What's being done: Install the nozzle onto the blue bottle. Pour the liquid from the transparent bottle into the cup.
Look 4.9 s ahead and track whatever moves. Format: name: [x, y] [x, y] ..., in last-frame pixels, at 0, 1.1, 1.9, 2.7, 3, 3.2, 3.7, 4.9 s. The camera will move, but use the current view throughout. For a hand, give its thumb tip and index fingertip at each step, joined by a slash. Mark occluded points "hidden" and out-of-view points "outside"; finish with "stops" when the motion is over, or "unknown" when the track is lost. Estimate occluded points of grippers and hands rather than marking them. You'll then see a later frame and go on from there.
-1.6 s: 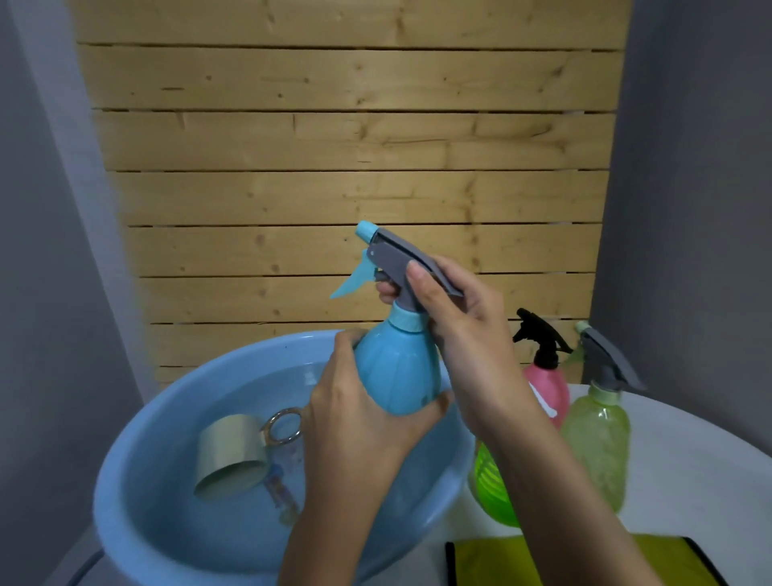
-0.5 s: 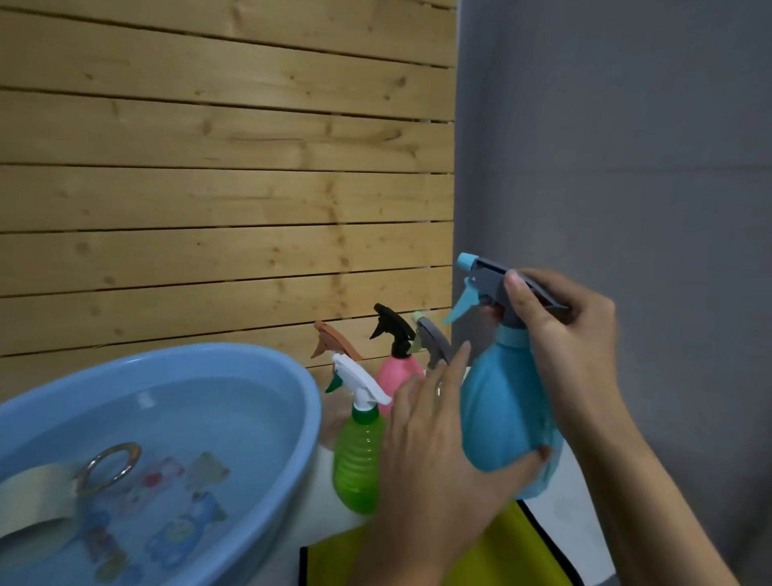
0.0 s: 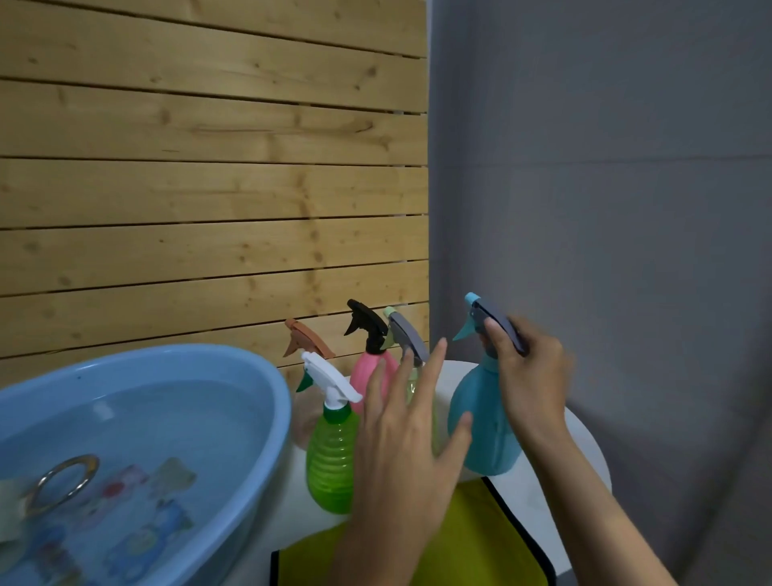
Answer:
blue spray bottle with grey nozzle: [486, 408] [464, 417] [454, 408] stops
transparent ribbed bottle: [306, 418] [306, 418] [306, 418] [306, 418] [294, 391] [266, 356] [153, 322] [52, 399]
orange spray nozzle with tube: [308, 340] [308, 340] [308, 340] [297, 333] [288, 327] [279, 297] [237, 251] [171, 317]
left hand: [477, 416]/[442, 331] [393, 367]/[353, 305] [270, 364]/[225, 302] [172, 358]/[138, 298] [175, 359]/[142, 300] [175, 360]/[145, 300] [198, 363]/[128, 295] [120, 435]/[64, 331]
right hand: [492, 316]/[483, 314] [463, 334]/[467, 330] [298, 317]/[283, 316] [291, 344]/[289, 333] [290, 324]/[289, 328] [294, 307]/[275, 304] [250, 271]/[222, 252] [177, 356]/[163, 299]

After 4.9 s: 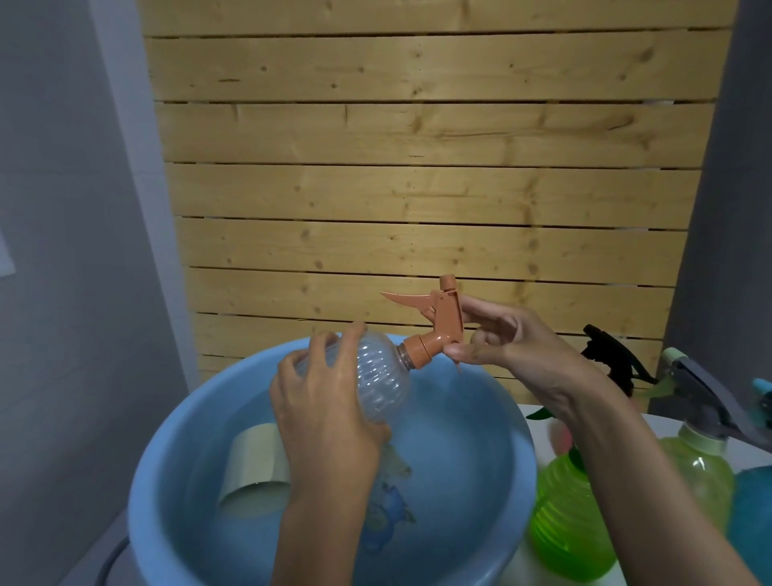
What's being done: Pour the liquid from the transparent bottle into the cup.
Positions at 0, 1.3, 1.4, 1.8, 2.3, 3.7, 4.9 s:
transparent ribbed bottle: [365, 377] [365, 376] [367, 383] [365, 384] [373, 392] [447, 412] [451, 435]
orange spray nozzle with tube: [442, 318] [463, 375] [459, 375] [447, 357] [460, 349] [568, 462] outside
left hand: [383, 417]/[361, 315] [355, 444]/[366, 332] [368, 443]/[380, 333] [376, 433]/[376, 324] [382, 436]/[388, 335] [427, 479]/[456, 359] [440, 494]/[455, 373]
right hand: [444, 358]/[433, 298] [450, 375]/[432, 339] [451, 393]/[428, 351] [473, 338]/[439, 306] [458, 378]/[452, 286] [507, 434]/[497, 436] [749, 578]/[730, 579]

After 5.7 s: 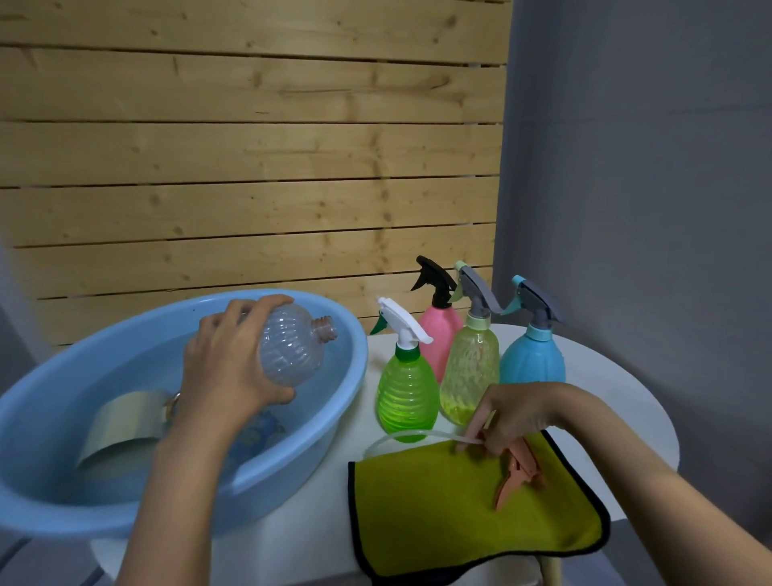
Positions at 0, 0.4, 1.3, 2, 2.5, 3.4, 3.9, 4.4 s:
transparent ribbed bottle: [283, 346] [281, 345] [221, 348] [110, 361] [96, 350] [112, 346] [134, 378] [144, 394]
orange spray nozzle with tube: [519, 465] [506, 453] [506, 453] [506, 453] hidden hidden hidden hidden
pale green cup with metal ring handle: [125, 433] [125, 433] [125, 433] [125, 433] [134, 442] [184, 397] [205, 351] [201, 335]
left hand: [293, 398]/[289, 303] [292, 396]/[286, 301] [250, 394]/[208, 308] [151, 392]/[83, 327] [135, 377]/[65, 321] [172, 365]/[74, 307] [174, 395]/[114, 343] [165, 422]/[129, 358]
right hand: [487, 451]/[456, 452] [473, 428]/[450, 420] [302, 373]/[280, 371] [205, 398]/[190, 374] [210, 400]/[193, 385] [214, 373]/[228, 386] [240, 341]/[245, 350] [233, 319]/[255, 330]

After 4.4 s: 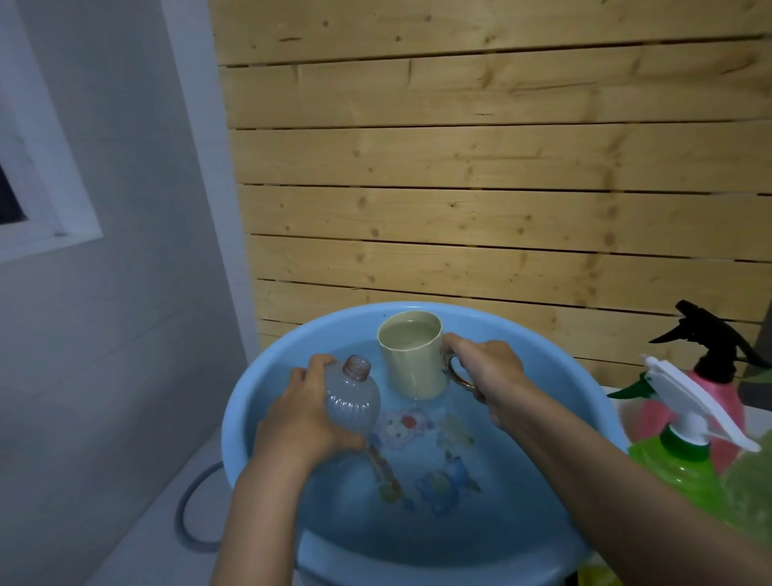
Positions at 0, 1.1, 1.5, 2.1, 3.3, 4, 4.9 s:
transparent ribbed bottle: [350, 401] [351, 407] [354, 406] [354, 409] [355, 413] stops
pale green cup with metal ring handle: [414, 354] [402, 348] [402, 344] [403, 340] [401, 332] stops
left hand: [366, 438]/[340, 360] [364, 445]/[350, 365] [368, 450]/[353, 366] [363, 451]/[354, 368] [363, 457]/[355, 373] stops
right hand: [442, 341]/[470, 362] [431, 330]/[477, 349] [427, 325]/[471, 346] [434, 323]/[478, 346] [435, 325]/[470, 347] stops

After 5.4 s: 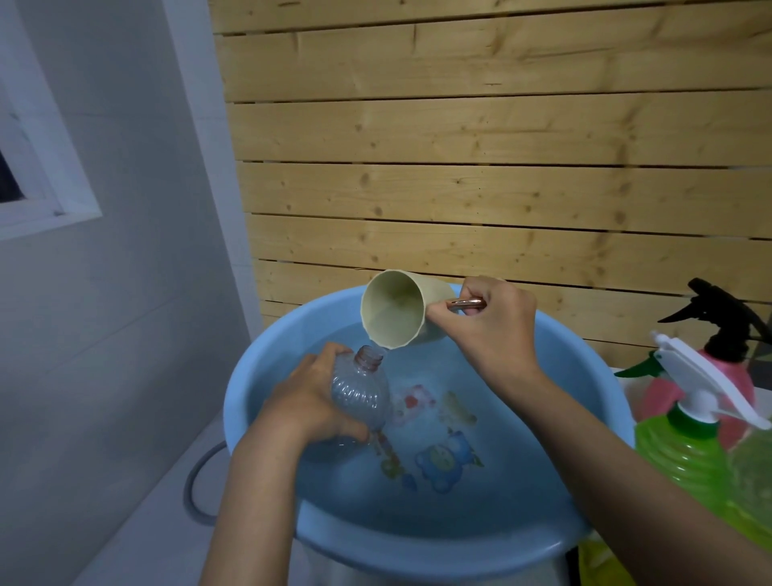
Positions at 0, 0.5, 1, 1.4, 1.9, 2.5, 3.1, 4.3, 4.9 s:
pale green cup with metal ring handle: [402, 308] [402, 308] [402, 308] [402, 306] [401, 303] [397, 300] [386, 301] [440, 346] [436, 375]
left hand: [370, 435]/[358, 355] [375, 438]/[360, 358] [375, 439]/[359, 359] [375, 438]/[358, 358] [374, 438]/[358, 360] [377, 437]/[360, 362] [382, 446]/[361, 365] [390, 434]/[363, 349] [389, 430]/[362, 352]
right hand: [440, 305]/[474, 319] [441, 302]/[472, 317] [439, 300]/[471, 318] [439, 301]/[469, 316] [439, 301]/[463, 319] [433, 300]/[459, 320] [415, 305]/[436, 324] [456, 340]/[468, 353] [455, 367]/[470, 371]

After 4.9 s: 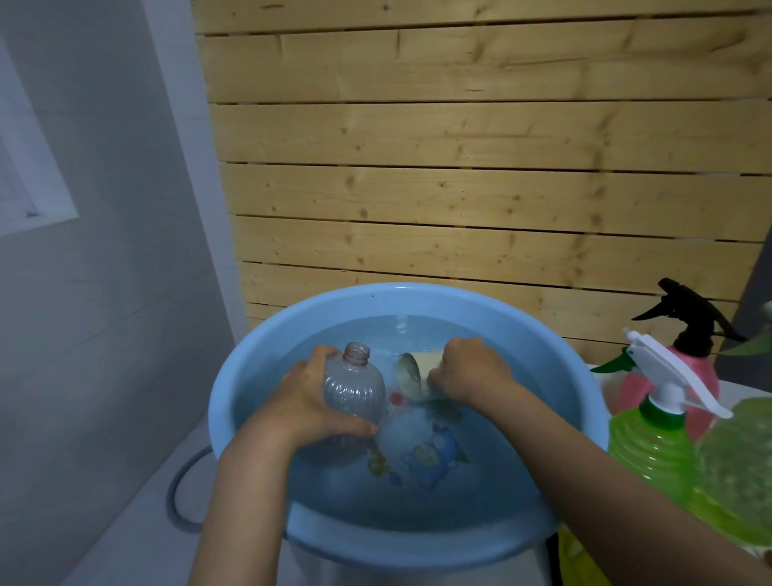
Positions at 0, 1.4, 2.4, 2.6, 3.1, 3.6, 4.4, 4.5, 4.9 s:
pale green cup with metal ring handle: [421, 375] [392, 328] [391, 331] [391, 331] [392, 330] [393, 327] [393, 321] stops
right hand: [440, 366]/[454, 369] [424, 317]/[447, 327] [422, 314]/[464, 330] [420, 312]/[463, 330] [425, 315]/[464, 331] [423, 311]/[462, 326] stops

